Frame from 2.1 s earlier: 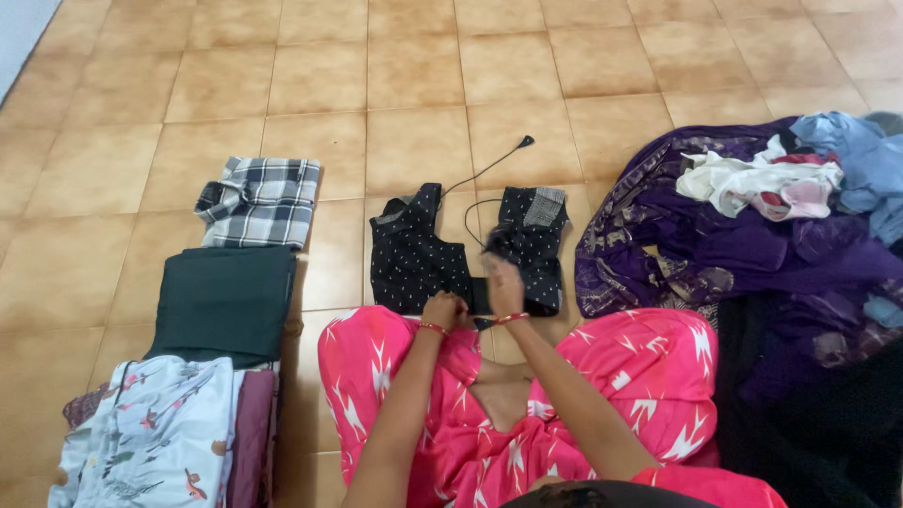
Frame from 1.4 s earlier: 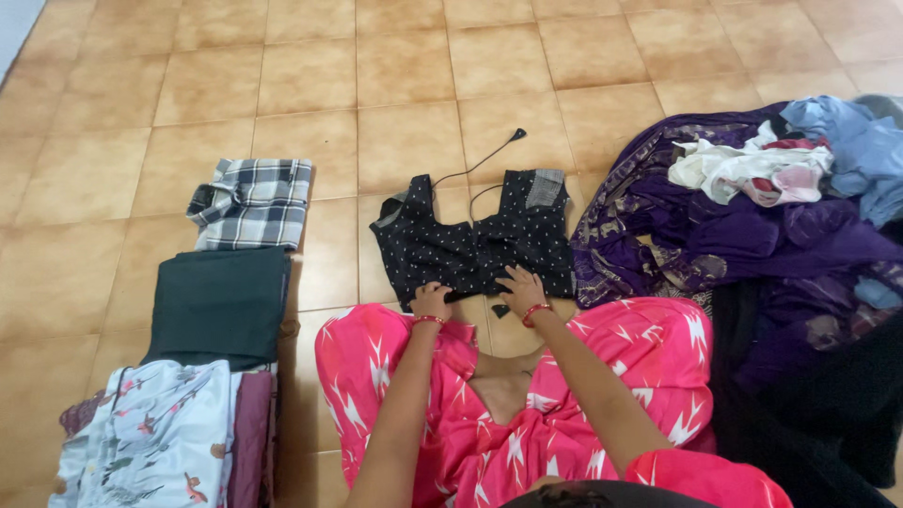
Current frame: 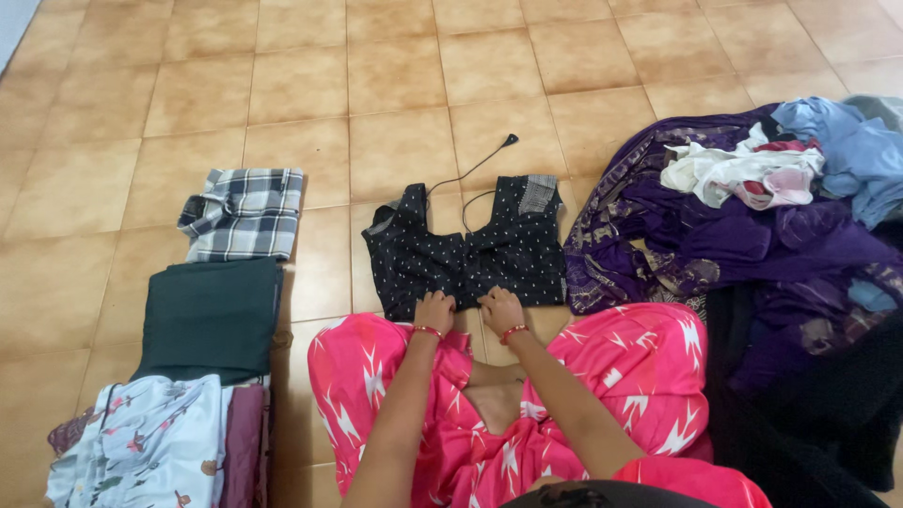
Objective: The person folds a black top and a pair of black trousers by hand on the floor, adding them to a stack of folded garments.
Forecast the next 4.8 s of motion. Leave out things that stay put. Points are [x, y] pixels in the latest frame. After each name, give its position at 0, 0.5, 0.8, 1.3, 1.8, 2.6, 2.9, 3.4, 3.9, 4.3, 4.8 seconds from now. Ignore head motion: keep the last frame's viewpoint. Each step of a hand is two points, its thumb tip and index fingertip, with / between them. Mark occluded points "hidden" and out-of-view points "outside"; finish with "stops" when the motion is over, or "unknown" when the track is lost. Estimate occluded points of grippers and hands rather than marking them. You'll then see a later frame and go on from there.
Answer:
black dotted top: [466, 262] [464, 267] [473, 263] [477, 267] [471, 264] [511, 260] [505, 248] [436, 246] [471, 254] stops
left hand: [452, 307]/[454, 307] [464, 321]/[469, 296] [473, 330]/[478, 300] [465, 306]/[469, 294] [545, 232]/[549, 225] [547, 192]/[559, 193] [507, 173]/[520, 172] [388, 216]/[394, 215] [425, 276]/[429, 278] [441, 265]/[445, 263] [506, 316]/[504, 306]
right hand: [481, 304]/[478, 300] [550, 281]/[575, 273] [583, 273]/[585, 272] [557, 282]/[570, 272] [556, 291]/[569, 285] [563, 289]/[572, 283] [566, 280]/[567, 272] [455, 292]/[454, 285] [514, 278]/[514, 273] [524, 287]/[519, 279] [524, 282]/[520, 276]

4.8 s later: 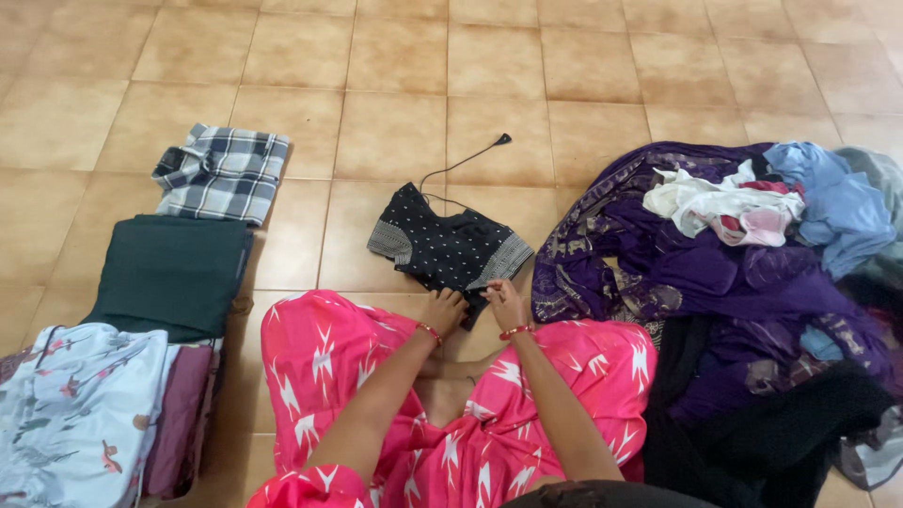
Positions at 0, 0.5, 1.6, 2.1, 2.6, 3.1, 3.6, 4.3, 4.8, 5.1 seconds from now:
black dotted top: [449, 247] [452, 248] [455, 256] [436, 287] [501, 313] [502, 336] [487, 343] [464, 355] [466, 352] [456, 333]
left hand: [468, 315]/[467, 305] [473, 304]/[477, 296] [467, 307]/[468, 299] [491, 301]/[489, 295] [504, 294]/[504, 286] [504, 306]/[500, 298] [483, 306]/[482, 295] [439, 295]/[441, 285] [447, 297]/[446, 289] [432, 286]/[431, 277]
right hand: [490, 284]/[487, 278] [491, 291]/[491, 290] [483, 301]/[481, 292] [500, 276]/[499, 270] [520, 281]/[515, 276] [521, 294]/[517, 289] [513, 328]/[516, 310] [470, 330]/[474, 315] [459, 363]/[469, 338] [474, 353]/[481, 334]

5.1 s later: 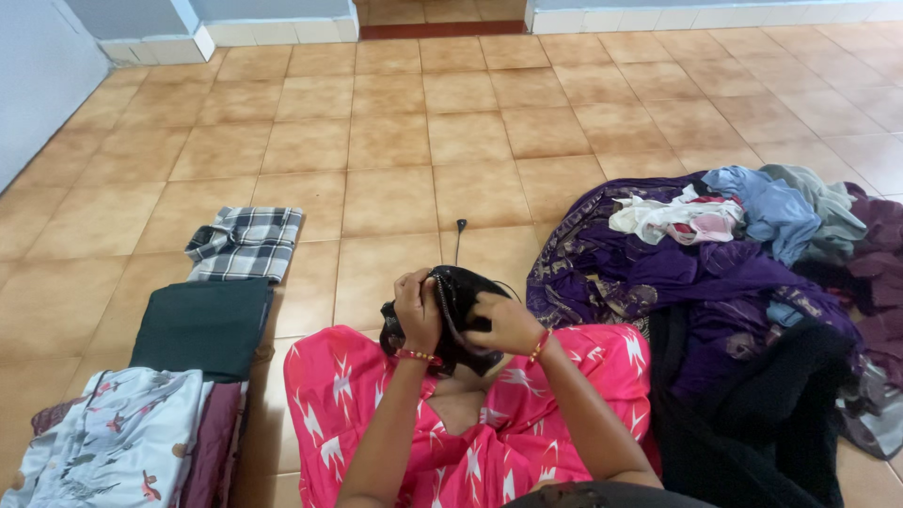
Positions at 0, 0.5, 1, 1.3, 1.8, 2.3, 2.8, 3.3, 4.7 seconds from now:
black dotted top: [454, 317] [455, 307] [464, 305] [468, 305] [490, 309] [513, 280] [521, 309] [477, 274] [444, 237]
left hand: [430, 278]/[428, 273] [405, 266]/[405, 260] [420, 262]/[418, 259] [437, 266]/[435, 263] [463, 283]/[449, 272] [506, 333]/[499, 325] [489, 332]/[485, 312] [425, 291]/[426, 285] [385, 197]/[390, 192]
right hand: [472, 333]/[476, 319] [511, 306]/[507, 295] [530, 302]/[521, 297] [520, 293]/[511, 276] [514, 239]/[514, 232] [555, 216]/[549, 214] [565, 221]/[556, 221] [561, 218]/[561, 206] [518, 174]/[516, 166]

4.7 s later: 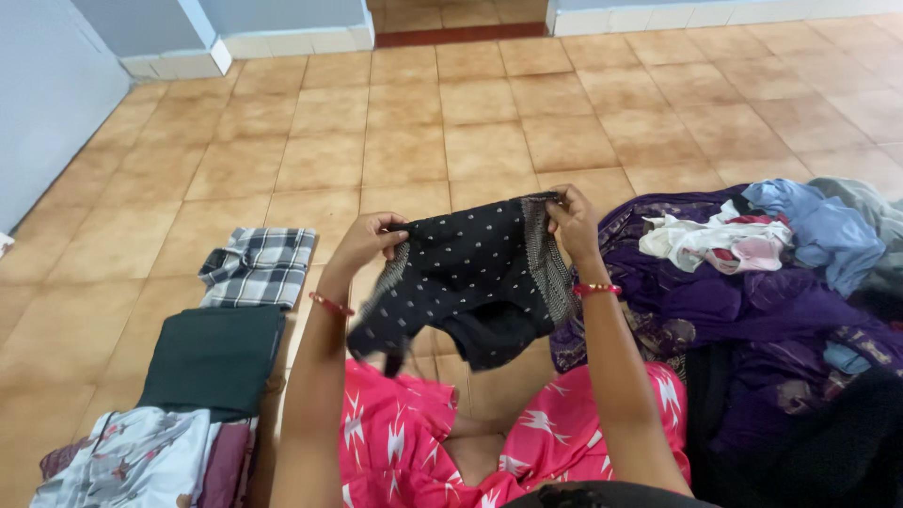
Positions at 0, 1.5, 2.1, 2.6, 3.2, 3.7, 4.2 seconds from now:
black dotted top: [466, 275] [461, 308] [464, 320] stops
left hand: [403, 233]/[408, 227] [428, 352]/[434, 348] [394, 320]/[388, 309] [407, 322]/[400, 319] [396, 318]/[394, 314] [423, 326]/[427, 328] [410, 338]/[400, 318]
right hand: [548, 207]/[546, 198] [525, 323]/[519, 315] [461, 361]/[455, 358] [430, 367]/[437, 348] [432, 321]/[430, 332] [423, 333]/[437, 328] [454, 315]/[445, 319]

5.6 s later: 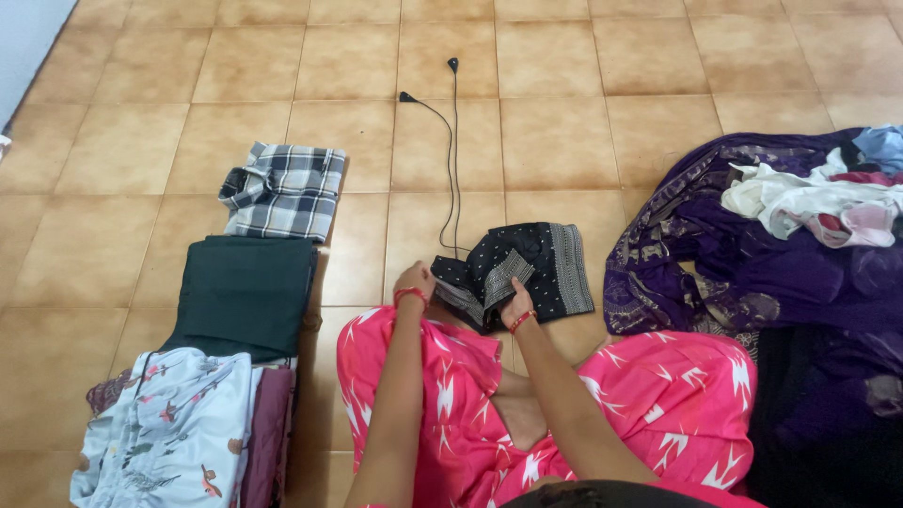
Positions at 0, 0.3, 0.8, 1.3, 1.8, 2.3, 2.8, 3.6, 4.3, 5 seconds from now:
black dotted top: [516, 272] [512, 274] [515, 275] [515, 273] [515, 273] [515, 273] [516, 274] [513, 275] [508, 279] [482, 271]
left hand: [429, 279]/[425, 276] [413, 282]/[412, 283] [433, 292]/[441, 283] [436, 292]/[453, 269] [441, 292]/[453, 269] [440, 282]/[448, 256] [460, 300]/[463, 298] [470, 315]/[470, 303] [429, 284]/[421, 279] [416, 272]/[404, 258]
right hand: [512, 271]/[500, 265] [510, 270]/[497, 266] [511, 272]/[498, 268] [512, 271]/[498, 267] [513, 270]/[499, 266] [511, 272]/[498, 268] [498, 282]/[500, 274] [495, 286]/[500, 268] [460, 314]/[450, 292] [499, 300]/[500, 281]

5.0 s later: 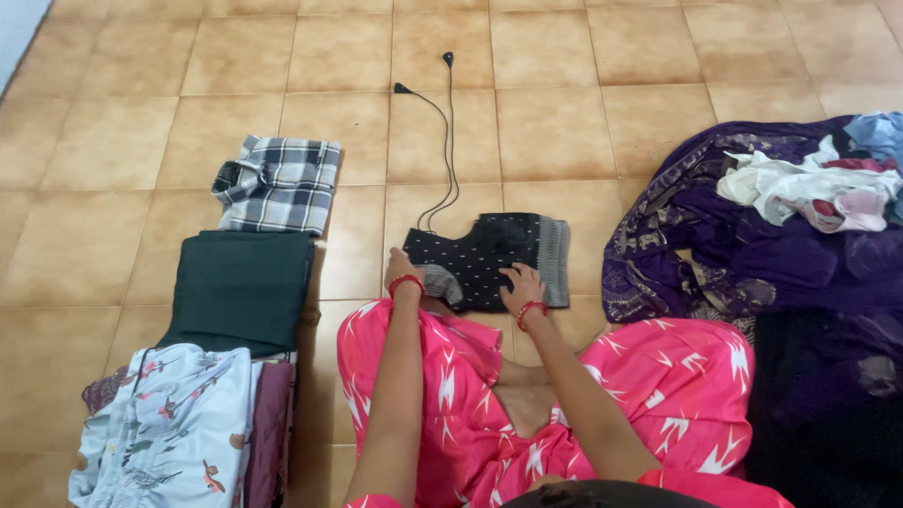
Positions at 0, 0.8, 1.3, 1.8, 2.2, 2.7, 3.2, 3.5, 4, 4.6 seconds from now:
left hand: [418, 263]/[406, 250] [454, 292]/[443, 255] [456, 286]/[443, 256] [459, 289]/[444, 256] [457, 292]/[444, 256] [456, 290]/[442, 256] [459, 286]/[443, 254] [458, 285]/[444, 252] [453, 281]/[444, 256] [448, 277]/[441, 257]
right hand: [501, 291]/[502, 272] [438, 234]/[426, 231] [439, 234]/[440, 233] [454, 237]/[452, 227] [459, 237]/[460, 231] [452, 234]/[456, 221] [487, 154]/[488, 149] [479, 190]/[476, 186] [489, 244]/[487, 236] [586, 273]/[585, 263]

